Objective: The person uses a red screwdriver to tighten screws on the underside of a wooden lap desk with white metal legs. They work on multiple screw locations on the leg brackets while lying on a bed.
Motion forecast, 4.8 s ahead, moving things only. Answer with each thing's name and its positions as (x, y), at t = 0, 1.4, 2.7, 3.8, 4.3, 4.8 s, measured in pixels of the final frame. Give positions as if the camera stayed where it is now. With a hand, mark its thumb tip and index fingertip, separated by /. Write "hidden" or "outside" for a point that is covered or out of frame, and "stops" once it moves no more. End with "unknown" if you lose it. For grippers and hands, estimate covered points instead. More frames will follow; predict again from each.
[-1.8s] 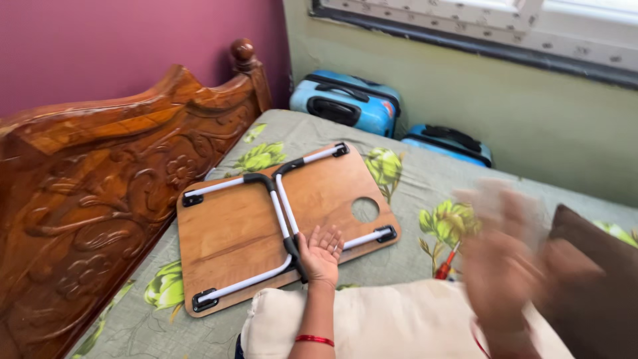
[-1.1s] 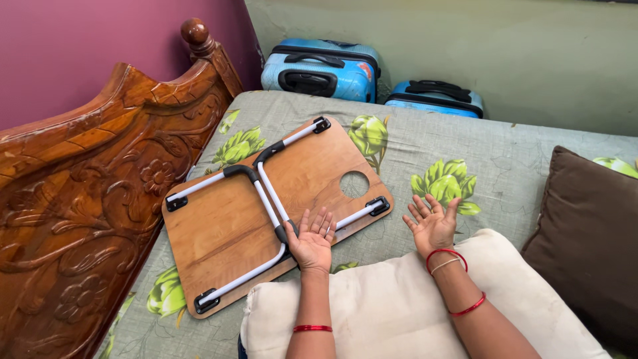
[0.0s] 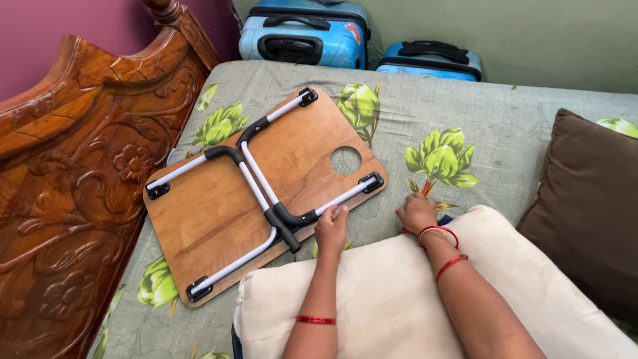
red screwdriver: (426, 189) (395, 192) (383, 198) (384, 197) (383, 197) (374, 194)
left hand: (345, 209)/(336, 208) (361, 232)/(344, 202) (335, 210)/(328, 205) (334, 209)/(327, 205) (334, 209)/(327, 205) (345, 201)/(341, 188)
right hand: (394, 211)/(405, 204) (390, 197)/(388, 186) (375, 198)/(384, 190) (375, 196)/(384, 190) (374, 196)/(381, 190) (366, 192)/(377, 177)

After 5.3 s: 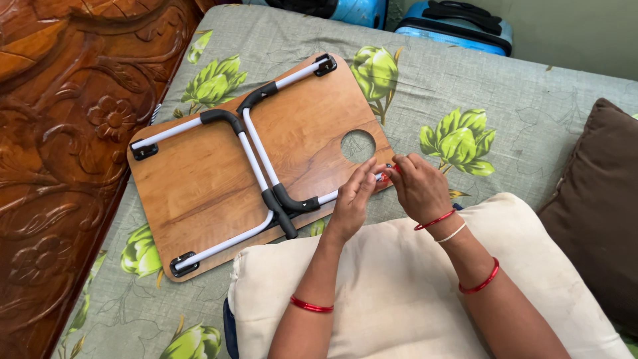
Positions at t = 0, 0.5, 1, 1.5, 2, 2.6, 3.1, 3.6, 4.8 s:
left hand: (371, 174)/(375, 159) (366, 173)/(374, 157) (366, 172)/(381, 160) (361, 171)/(385, 164) (358, 175)/(375, 161) (349, 174)/(367, 157) (360, 177)/(376, 160) (360, 176)/(375, 159) (370, 178)/(384, 162)
right hand: (388, 170)/(394, 162) (381, 184)/(383, 167) (384, 174)/(401, 178) (387, 175)/(396, 172) (382, 181)/(390, 169) (401, 179)/(388, 168) (387, 175)/(398, 157) (391, 176)/(400, 172) (393, 173)/(402, 165)

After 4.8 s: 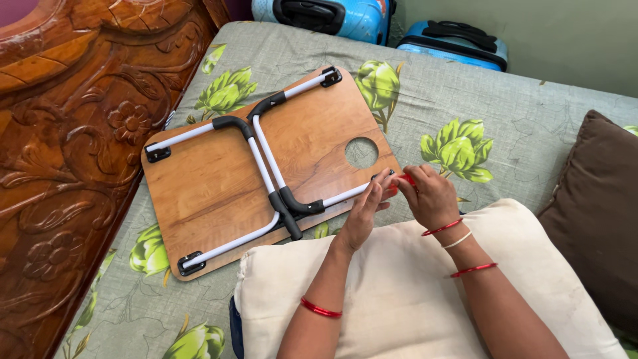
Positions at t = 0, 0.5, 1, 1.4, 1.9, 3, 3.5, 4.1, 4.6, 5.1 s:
red screwdriver: (399, 182) (400, 179) (396, 177) (400, 174) (397, 179) (394, 185) (379, 192) (398, 182) (393, 180) (402, 186)
left hand: (375, 181)/(388, 168) (371, 180)/(384, 166) (369, 181)/(382, 164) (379, 187)/(391, 168) (378, 185)/(382, 168) (375, 190)/(382, 172) (364, 184)/(379, 173) (379, 186)/(389, 175) (389, 222)/(374, 201) (393, 227)/(378, 206)
right hand: (396, 178)/(405, 171) (401, 176)/(408, 165) (405, 176)/(402, 164) (407, 176)/(407, 166) (408, 180)/(402, 165) (397, 180)/(399, 173) (388, 191)/(387, 181) (399, 175)/(410, 172) (396, 178)/(397, 165) (400, 177)/(418, 178)

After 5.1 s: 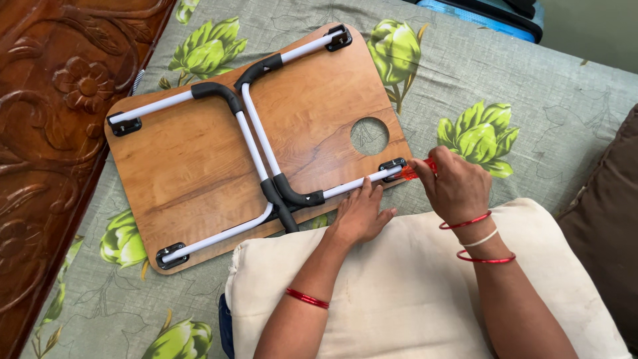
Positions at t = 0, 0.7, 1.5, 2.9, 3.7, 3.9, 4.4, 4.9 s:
red screwdriver: (413, 172) (415, 177) (415, 178) (418, 183) (415, 182) stops
right hand: (413, 162)/(433, 164) (416, 172)/(434, 167) (419, 170)/(434, 163) (411, 183)/(432, 166) (418, 175)/(429, 166) (422, 180)/(427, 164) (415, 173)/(435, 159) (403, 182)/(412, 156)

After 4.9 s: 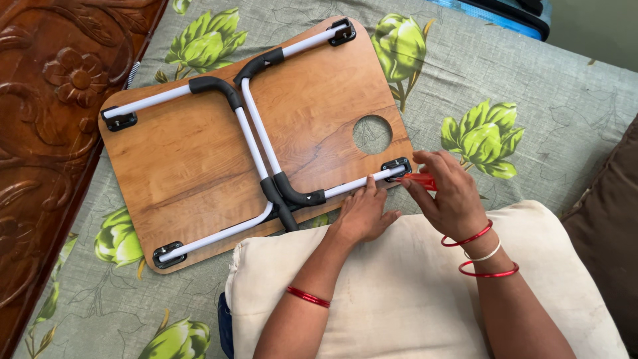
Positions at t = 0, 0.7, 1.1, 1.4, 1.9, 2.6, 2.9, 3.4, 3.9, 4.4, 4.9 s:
right hand: (407, 180)/(417, 154) (418, 185)/(416, 165) (419, 175)/(440, 164) (423, 185)/(422, 170) (417, 176)/(438, 165) (415, 179)/(436, 162) (421, 184)/(424, 163) (420, 173)/(432, 156) (404, 185)/(424, 160) (410, 181)/(434, 176) (414, 188)/(416, 179)

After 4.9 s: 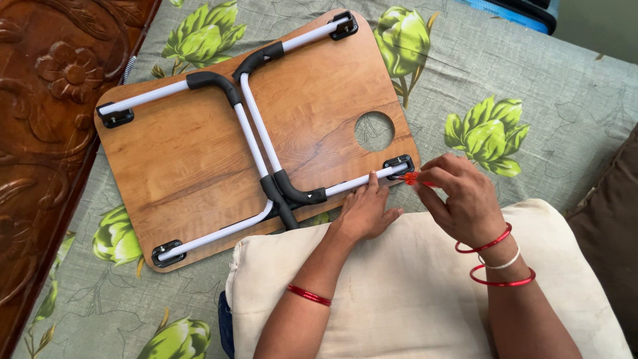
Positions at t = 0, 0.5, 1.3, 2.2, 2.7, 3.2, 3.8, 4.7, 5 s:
right hand: (418, 186)/(420, 178) (421, 178)/(431, 161) (427, 188)/(423, 174) (420, 177)/(440, 159) (421, 186)/(428, 163) (428, 182)/(429, 167) (419, 177)/(435, 163) (421, 191)/(423, 175) (427, 178)/(443, 170)

